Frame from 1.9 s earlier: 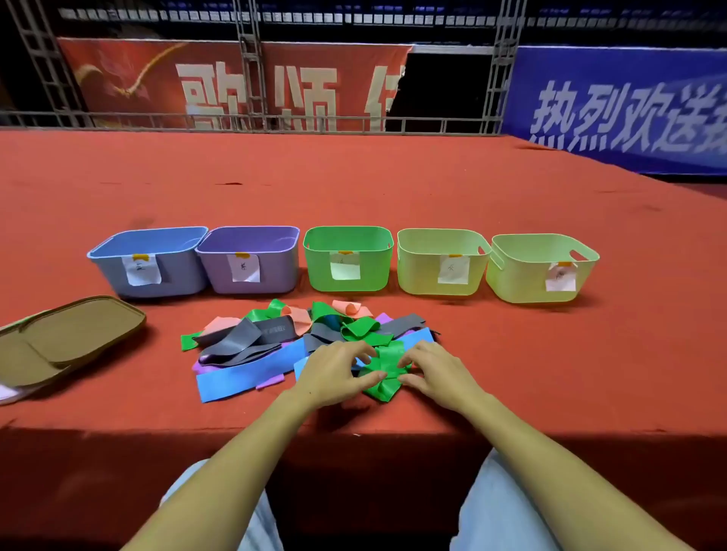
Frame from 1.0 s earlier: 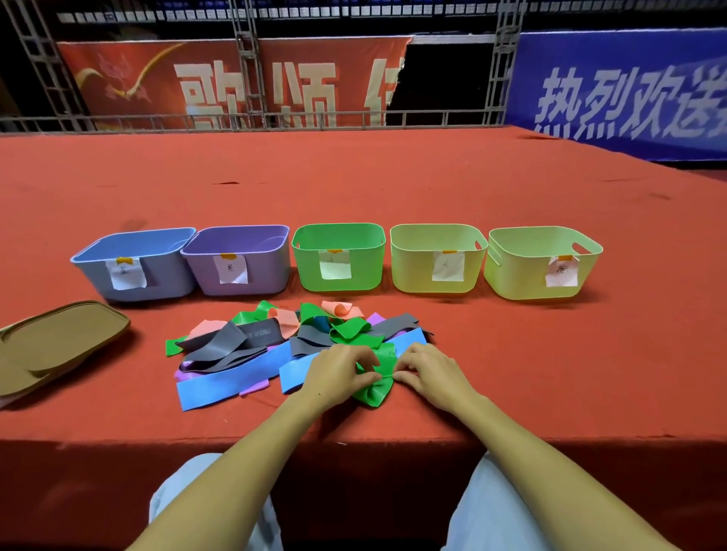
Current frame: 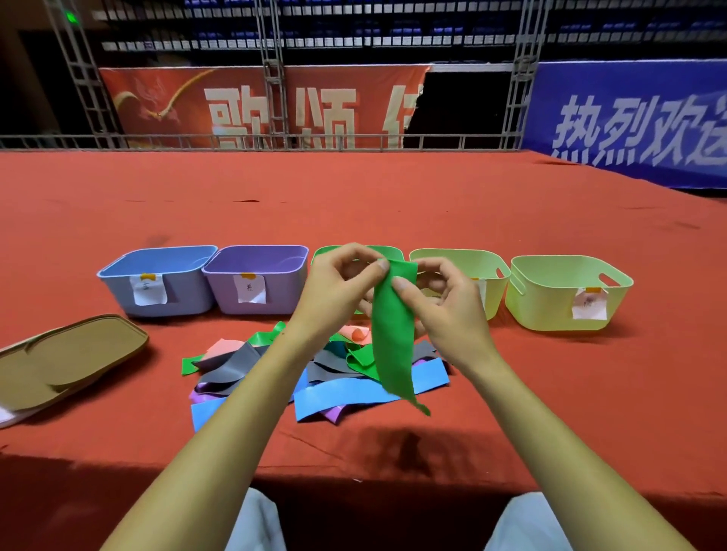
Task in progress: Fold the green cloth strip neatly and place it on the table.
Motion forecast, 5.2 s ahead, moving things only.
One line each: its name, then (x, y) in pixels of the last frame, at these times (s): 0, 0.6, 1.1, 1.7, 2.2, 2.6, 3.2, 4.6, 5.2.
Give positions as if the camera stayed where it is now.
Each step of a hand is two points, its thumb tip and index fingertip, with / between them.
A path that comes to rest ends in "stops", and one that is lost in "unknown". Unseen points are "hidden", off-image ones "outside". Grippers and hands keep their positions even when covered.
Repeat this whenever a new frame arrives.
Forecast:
green cloth strip: (394, 339) (354, 389) (347, 384) (347, 378) (353, 363) (356, 353) (370, 342) (338, 318) (323, 364)
green cloth strip: (362, 360) (362, 360) (368, 349) (370, 336) (390, 302) (394, 313) (371, 338) (337, 315) (322, 361)
left hand: (380, 266)/(381, 272) (333, 313)/(334, 316) (322, 312)/(324, 315) (329, 307)/(332, 310) (344, 293)/(346, 296) (346, 283)/(350, 285) (354, 280)/(362, 282) (317, 258)/(315, 261) (307, 282)/(306, 281)
right hand: (399, 282)/(411, 269) (381, 324)/(384, 320) (354, 362)/(363, 351) (393, 307)/(393, 310) (419, 269)/(417, 273) (399, 275)/(401, 276) (382, 283)/(387, 281) (339, 338)/(332, 346) (367, 357)/(369, 355)

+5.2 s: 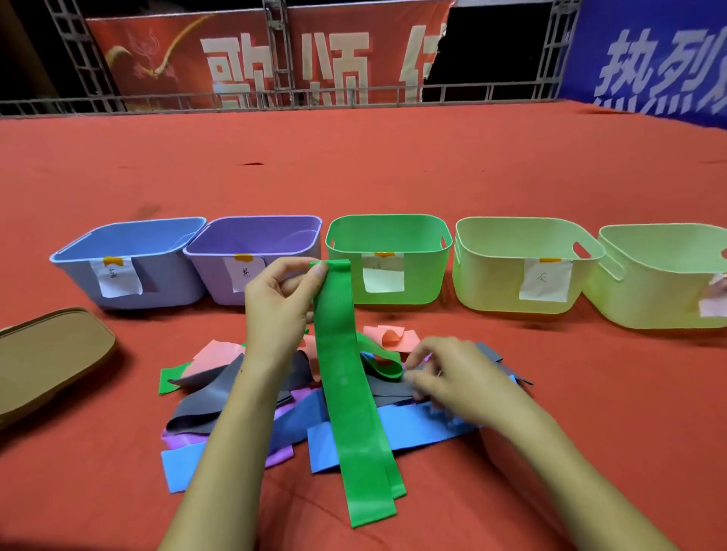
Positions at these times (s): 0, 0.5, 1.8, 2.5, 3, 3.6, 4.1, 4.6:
green cloth strip: (349, 398) (350, 397) (355, 402) (356, 404) (366, 402) (383, 437) (371, 370) (343, 344)
green cloth strip: (381, 358) (382, 344) (448, 387) (475, 368) (424, 374) (423, 359) (378, 370) (345, 344)
left hand: (321, 269)/(320, 269) (329, 271)/(330, 271) (350, 282)/(349, 284) (355, 285)/(356, 286) (378, 276)/(383, 281) (401, 276)/(405, 280) (346, 249)/(344, 251) (295, 226)/(293, 230)
right hand: (410, 375)/(412, 373) (406, 351)/(407, 353) (412, 366)/(422, 340) (439, 314)/(433, 279) (436, 278)/(433, 281) (438, 278)/(437, 279) (377, 329)/(396, 301) (366, 372)/(362, 336)

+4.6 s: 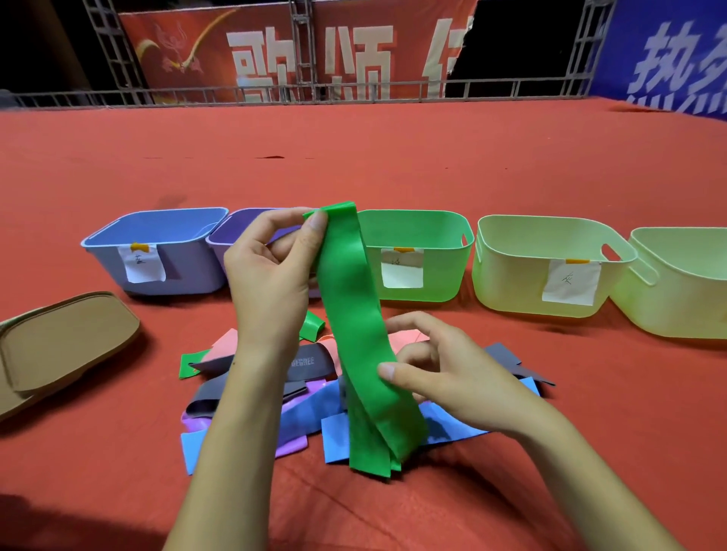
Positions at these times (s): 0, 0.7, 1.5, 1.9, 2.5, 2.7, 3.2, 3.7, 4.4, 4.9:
green cloth strip: (361, 339) (345, 336) (327, 346) (329, 318) (363, 312) (358, 309) (344, 315) (330, 382) (302, 394) (284, 392)
green cloth strip: (363, 339) (345, 336) (347, 346) hidden hidden hidden hidden hidden hidden hidden
green cloth strip: (310, 327) (310, 327) (310, 327) (310, 327) (310, 327) (310, 327) (310, 327) (310, 327) (310, 327) (272, 324)
left hand: (318, 218)/(315, 223) (310, 219)/(307, 220) (277, 229)/(275, 234) (292, 206)/(289, 211) (332, 205)/(326, 214) (321, 198)/(315, 208) (299, 195)/(294, 204) (303, 255)/(301, 258) (247, 281)/(249, 287) (232, 283)/(234, 291)
right hand: (383, 369)/(380, 332) (367, 390)/(382, 365) (354, 421)/(369, 397) (340, 396)/(358, 345) (325, 385)/(376, 311) (321, 392)/(368, 309) (323, 385)/(347, 323) (368, 414)/(375, 385) (323, 312)/(324, 312) (302, 345)/(306, 327)

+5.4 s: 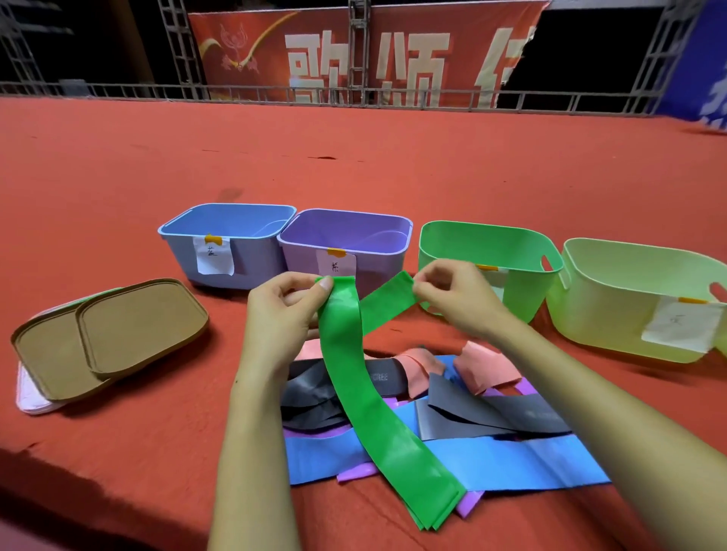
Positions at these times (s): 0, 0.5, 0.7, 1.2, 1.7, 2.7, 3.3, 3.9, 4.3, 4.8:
green cloth strip: (366, 409) (405, 403) (426, 402) (450, 406) (496, 426) (527, 417) (447, 367) (437, 364) (440, 363) (473, 362)
green cloth strip: (382, 304) (591, 251) outside (648, 492) (640, 467) (642, 453) (500, 391) (487, 379) (487, 378) hidden
left hand: (328, 282)/(327, 289) (409, 277)/(405, 274) (458, 286)/(457, 280) (491, 301)/(488, 289) (509, 294)/(523, 288) (531, 299)/(526, 284) (425, 240)/(423, 232) (418, 235)/(410, 225) (426, 224)/(419, 218) (458, 224)/(447, 218)
right hand: (417, 289)/(415, 291) (599, 202)/(599, 203) (685, 212)/(696, 216) (550, 343)/(539, 338) (565, 321)/(574, 311) (562, 325)/(595, 309) (475, 406)/(494, 323) (453, 433)/(461, 341) (446, 446)/(440, 371) (458, 464)/(479, 405)

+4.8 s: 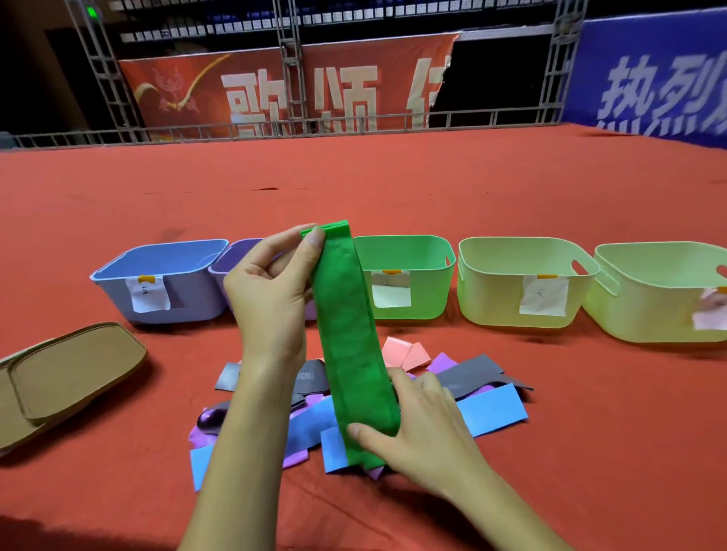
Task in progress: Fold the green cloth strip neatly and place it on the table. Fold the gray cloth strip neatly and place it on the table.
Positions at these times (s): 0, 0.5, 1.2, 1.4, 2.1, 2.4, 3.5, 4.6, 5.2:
green cloth strip: (351, 344) (350, 326) (343, 347) (342, 350) (333, 348) (357, 359) (612, 426) (659, 452) (670, 448)
left hand: (317, 239)/(313, 235) (306, 228)/(300, 225) (292, 238)/(289, 237) (285, 243)/(284, 242) (262, 260)/(261, 259) (289, 276)/(290, 275) (579, 331)/(562, 326) (631, 349)/(618, 344) (434, 361)/(438, 364)
right hand: (352, 428)/(374, 381) (358, 421)/(378, 366) (343, 442)/(360, 372) (345, 451)/(364, 373) (395, 408)/(384, 362) (417, 427)/(411, 388) outside/(704, 495) (669, 426)/(684, 433) (513, 380)/(512, 369)

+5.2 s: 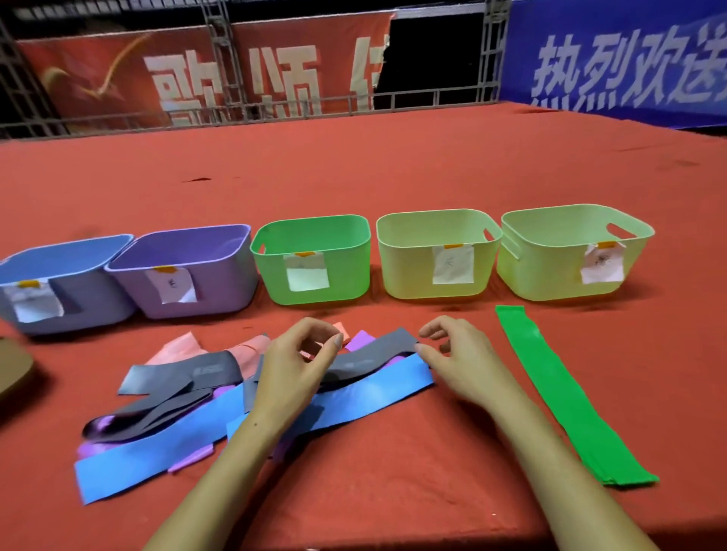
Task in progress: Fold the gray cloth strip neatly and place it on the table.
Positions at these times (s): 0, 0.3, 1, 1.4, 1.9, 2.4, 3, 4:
gray cloth strip: (335, 383) (324, 374) (297, 327) (271, 336) (264, 349) (282, 361) (298, 344) (290, 360)
gray cloth strip: (358, 361) (358, 361) (358, 361) (358, 361) (343, 359) (344, 348) (343, 276) (355, 361)
left hand: (339, 337)/(340, 340) (324, 340)/(325, 344) (340, 328)/(338, 310) (286, 299)/(288, 308) (266, 275)/(273, 296) (283, 292)/(292, 302) (296, 268)/(311, 278) (322, 283)/(354, 284)
right hand: (420, 348)/(419, 337) (434, 336)/(424, 334) (351, 335)/(354, 299) (400, 315)/(396, 309) (405, 337)/(402, 333) (409, 307)/(411, 297) (423, 238)/(437, 224) (377, 278)/(386, 261)

